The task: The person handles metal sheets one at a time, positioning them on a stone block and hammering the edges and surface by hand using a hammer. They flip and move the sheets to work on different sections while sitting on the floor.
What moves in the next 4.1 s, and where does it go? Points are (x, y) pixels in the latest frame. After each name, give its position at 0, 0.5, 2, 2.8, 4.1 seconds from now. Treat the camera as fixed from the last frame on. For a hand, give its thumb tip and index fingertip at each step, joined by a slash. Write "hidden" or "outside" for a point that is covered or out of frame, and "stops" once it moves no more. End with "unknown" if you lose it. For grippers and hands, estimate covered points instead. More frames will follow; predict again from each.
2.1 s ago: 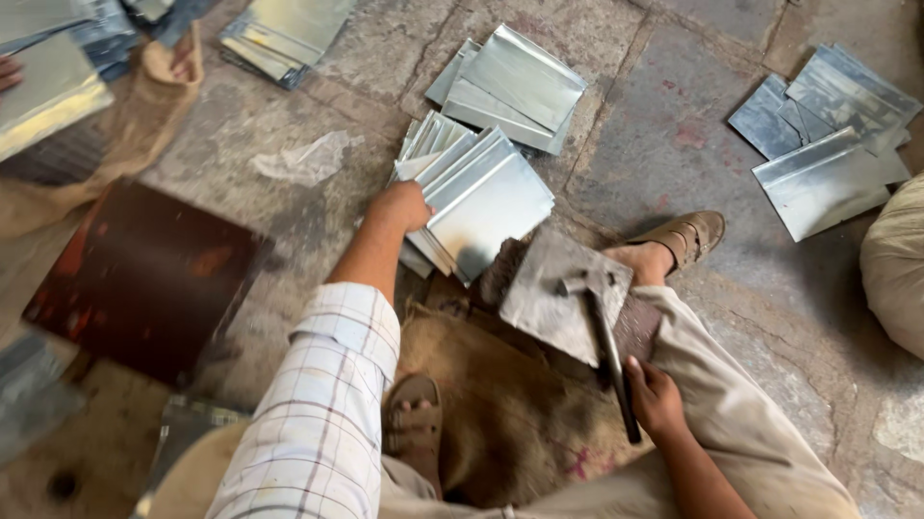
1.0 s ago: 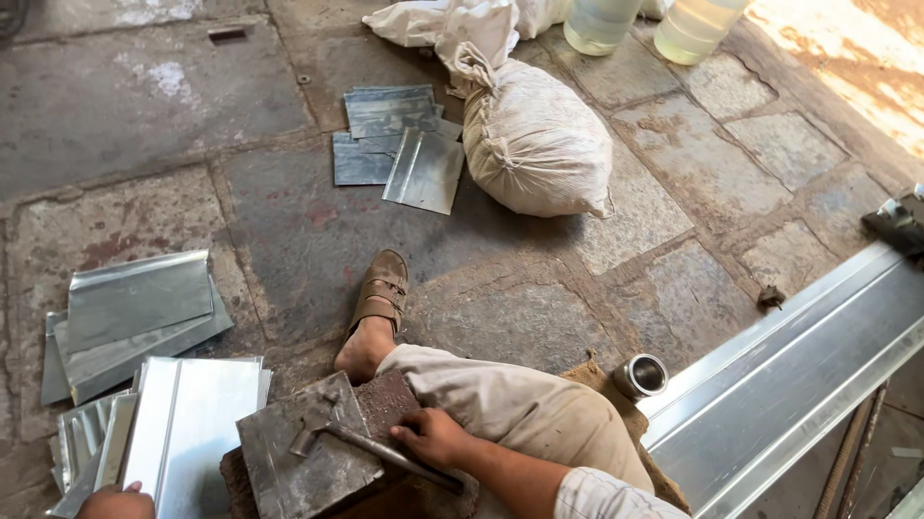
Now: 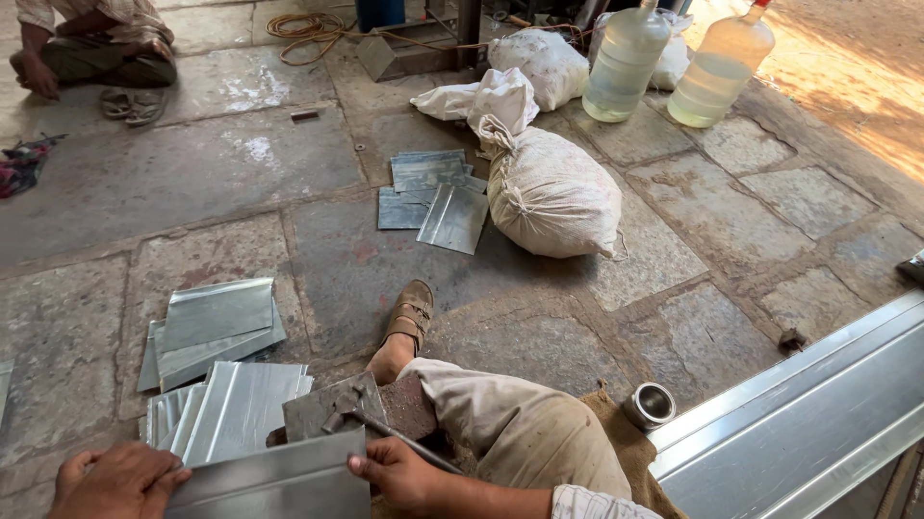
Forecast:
ridged galvanized metal sheet: (267, 484) (301, 424) (268, 430) (267, 425) (277, 440)
dark-handled hammer: (387, 431) hidden (467, 306) (537, 314) (475, 315)
left hand: (180, 473)/(169, 452) (211, 466)/(99, 499) (241, 449)/(211, 465) (239, 444)/(212, 461) (246, 448)/(219, 466)
right hand: (348, 459)/(335, 472) (394, 379)/(376, 387) (448, 365)/(439, 362) (526, 345)/(503, 340) (487, 376)/(482, 365)

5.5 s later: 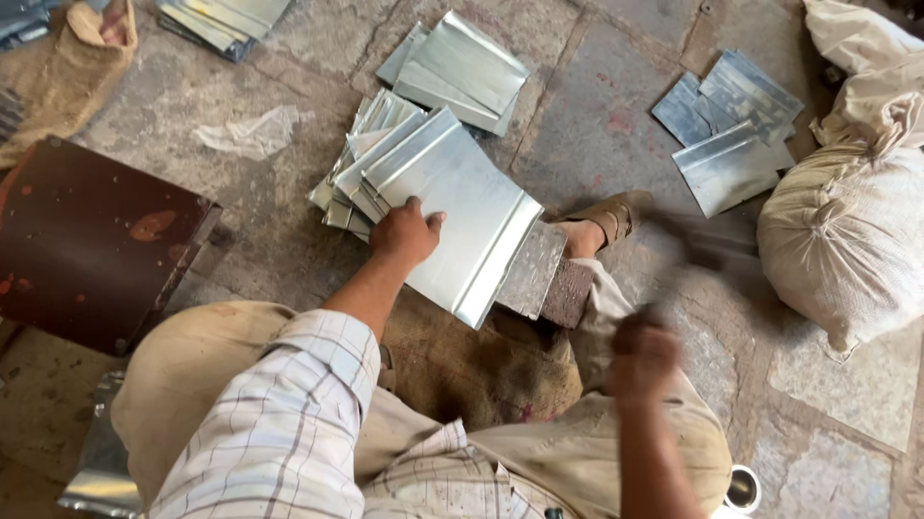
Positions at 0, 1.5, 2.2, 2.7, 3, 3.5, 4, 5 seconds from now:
ridged galvanized metal sheet: (465, 238) (457, 248) (451, 252) (453, 260) (452, 259) (450, 253) (449, 257) (534, 245)
dark-handled hammer: (671, 281) (825, 351) (762, 324) (564, 293) (892, 384) (618, 255) (601, 286) (752, 379)
left hand: (442, 214)/(413, 206) (436, 227)/(404, 211) (432, 231)/(398, 216) (432, 234)/(398, 216) (423, 237)/(383, 212) (423, 243)/(385, 211) (425, 260)/(402, 204) (465, 228)/(473, 220)
right hand: (659, 321)/(655, 326) (733, 359)/(726, 342) (667, 327)/(651, 323) (553, 325)/(558, 335) (789, 374)/(752, 330) (617, 297)/(598, 314) (599, 309)/(596, 308) (700, 387)/(686, 360)

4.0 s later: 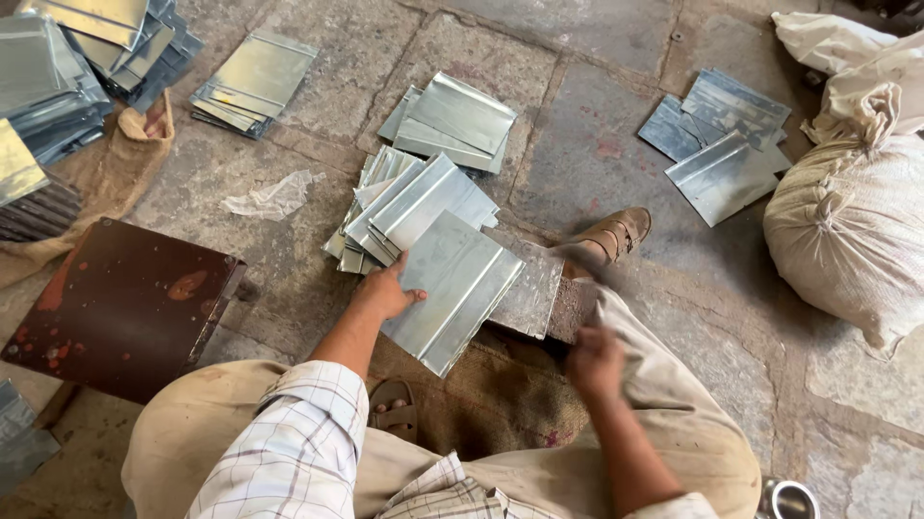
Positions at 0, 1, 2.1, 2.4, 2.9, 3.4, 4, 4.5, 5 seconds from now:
ridged galvanized metal sheet: (450, 293) (523, 269) (451, 245) (451, 246) (450, 248) (454, 249) (452, 247) (458, 258) (455, 255)
dark-handled hammer: (596, 303) (740, 370) (541, 323) (698, 311) (559, 294) (542, 330) (570, 316) (789, 399) (693, 281)
left hand: (428, 297)/(402, 249) (456, 261)/(464, 253) (429, 245)/(396, 247) (430, 245)/(398, 246) (431, 248)/(401, 251) (440, 253)/(403, 251) (438, 254)/(398, 249) (443, 259)/(401, 251) (440, 262)/(394, 250)
right hand: (597, 325)/(595, 325) (689, 383)/(677, 361) (545, 342)/(557, 341) (643, 333)/(633, 334) (567, 331)/(565, 338) (552, 349)/(553, 350) (558, 325)/(563, 339) (656, 348)/(643, 335) (681, 318)/(656, 311)

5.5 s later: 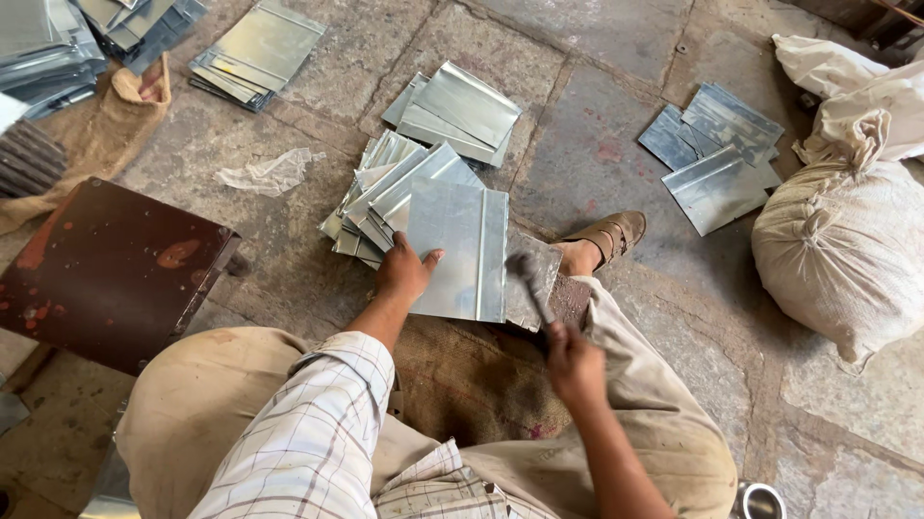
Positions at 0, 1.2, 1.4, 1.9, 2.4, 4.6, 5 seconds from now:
ridged galvanized metal sheet: (456, 249) (461, 258) (462, 257) (467, 261) (465, 266) (455, 281) (455, 285)
dark-handled hammer: (539, 303) (540, 316) (571, 288) (567, 314) (824, 367) (591, 312) (796, 308)
left hand: (441, 252)/(399, 239) (443, 259)/(396, 234) (443, 258)/(398, 237) (447, 265)/(402, 239) (446, 267)/(404, 244) (437, 282)/(395, 245) (435, 285)/(394, 247)
right hand: (556, 329)/(554, 343) (549, 326)/(551, 342) (569, 322)/(566, 334) (544, 328)/(554, 322) (723, 344)/(724, 317) (600, 321)/(585, 321) (740, 329)/(722, 315)

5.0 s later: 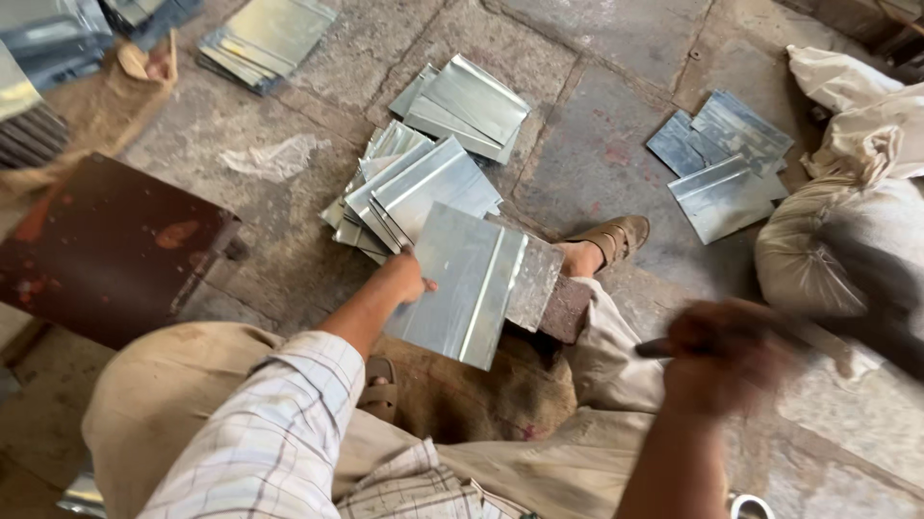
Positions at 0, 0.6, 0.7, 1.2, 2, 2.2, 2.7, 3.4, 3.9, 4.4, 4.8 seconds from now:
ridged galvanized metal sheet: (458, 285) (456, 289) (458, 290) (455, 288) (449, 302) stops
dark-handled hammer: (801, 324) (696, 313) (825, 391) (621, 273) (841, 319) (810, 422) (760, 293) (792, 294) (584, 260) (541, 292) (773, 289)
left hand: (438, 285)/(399, 245) (437, 287)/(398, 250) (437, 287)/(400, 253) (436, 291)/(400, 253) (427, 304)/(408, 237) stops
right hand: (744, 343)/(726, 328) (652, 319)/(624, 324) (734, 344)/(692, 337) (609, 298)/(596, 313) (794, 342)/(763, 317) (733, 370)/(708, 331) (715, 323)/(697, 318) (742, 321)/(705, 308) (584, 296)/(581, 305) (550, 318)/(550, 323) (699, 327)/(673, 300)

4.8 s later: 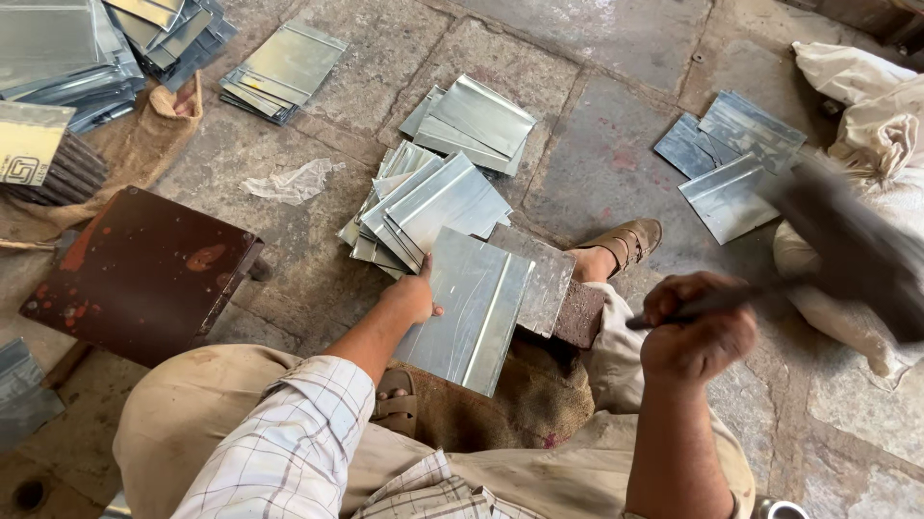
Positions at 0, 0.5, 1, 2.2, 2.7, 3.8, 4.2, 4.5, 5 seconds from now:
ridged galvanized metal sheet: (465, 310) (462, 314) (461, 316) (466, 286) (465, 281) (474, 256) (477, 246) stops
dark-handled hammer: (780, 285) (606, 247) (563, 283) (597, 281) (586, 281) (645, 297) (853, 399) (544, 324) (622, 348)
left hand: (442, 312)/(425, 249) (441, 314)/(424, 250) (439, 316)/(422, 253) (447, 288)/(408, 259) (448, 282)/(405, 248) (449, 246)/(420, 237) (457, 242)/(426, 238) stops
right hand: (707, 327)/(680, 301) (605, 283)/(593, 300) (562, 302)/(569, 319) (596, 314)/(587, 331) (590, 314)/(584, 329) (633, 320)/(618, 329) (775, 385)/(773, 359) (553, 343)/(554, 345) (583, 344)/(576, 334)

